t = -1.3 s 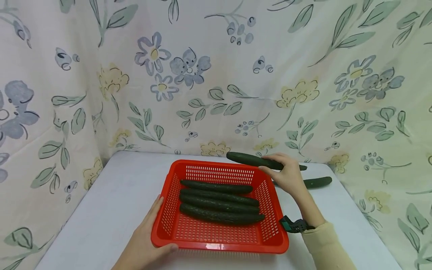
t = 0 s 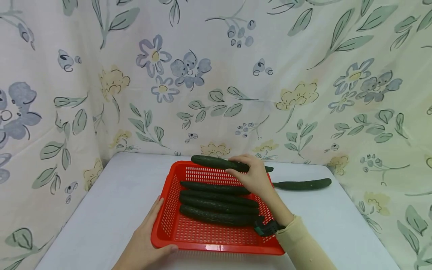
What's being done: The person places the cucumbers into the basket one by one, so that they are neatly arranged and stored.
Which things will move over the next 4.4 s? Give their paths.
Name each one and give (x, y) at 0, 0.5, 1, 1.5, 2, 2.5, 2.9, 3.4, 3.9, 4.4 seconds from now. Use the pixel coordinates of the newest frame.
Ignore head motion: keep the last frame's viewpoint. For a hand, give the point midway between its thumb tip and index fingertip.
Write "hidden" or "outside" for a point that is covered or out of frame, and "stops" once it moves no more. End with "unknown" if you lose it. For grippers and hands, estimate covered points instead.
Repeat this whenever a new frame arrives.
dark green cucumber: (232, 165) (224, 176) (215, 193) (215, 206) (217, 219) (220, 229) (221, 231) stops
right hand: (226, 166) (218, 178) (209, 196) (208, 208) (209, 222) (213, 232) (216, 234) (220, 233) (216, 219) (222, 206)

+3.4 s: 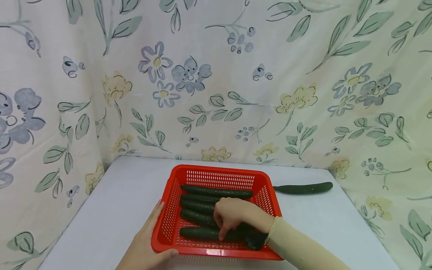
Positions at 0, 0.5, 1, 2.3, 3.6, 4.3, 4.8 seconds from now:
right hand: (221, 237) (216, 222) (222, 210) (283, 181) (304, 183) (299, 188) (298, 193)

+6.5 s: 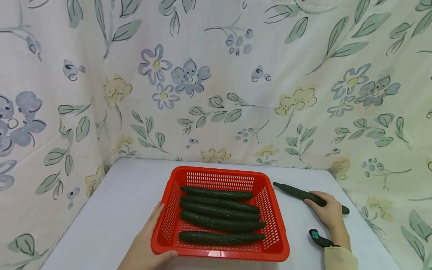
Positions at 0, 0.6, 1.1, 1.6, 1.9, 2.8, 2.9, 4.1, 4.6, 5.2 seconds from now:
dark green cucumber: (311, 198) (311, 197) (312, 193) (315, 188) (314, 184) (307, 176) (306, 176) (284, 173) (275, 169) (262, 165)
right hand: (309, 197) (308, 197) (309, 192) (312, 187) (311, 183) (304, 176) (303, 175) (283, 173) (274, 169) (260, 166)

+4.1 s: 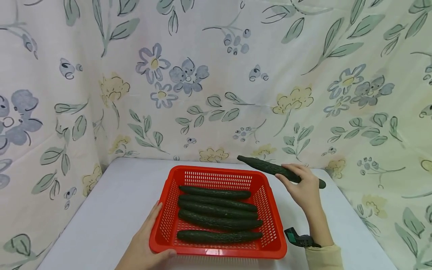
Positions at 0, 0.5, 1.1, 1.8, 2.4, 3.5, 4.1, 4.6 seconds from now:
dark green cucumber: (281, 172) (273, 168) (259, 164) (240, 164) (224, 165) (216, 180) (214, 184) hidden
right hand: (280, 171) (272, 167) (258, 165) (239, 164) (223, 166) (213, 181) (212, 185) unknown

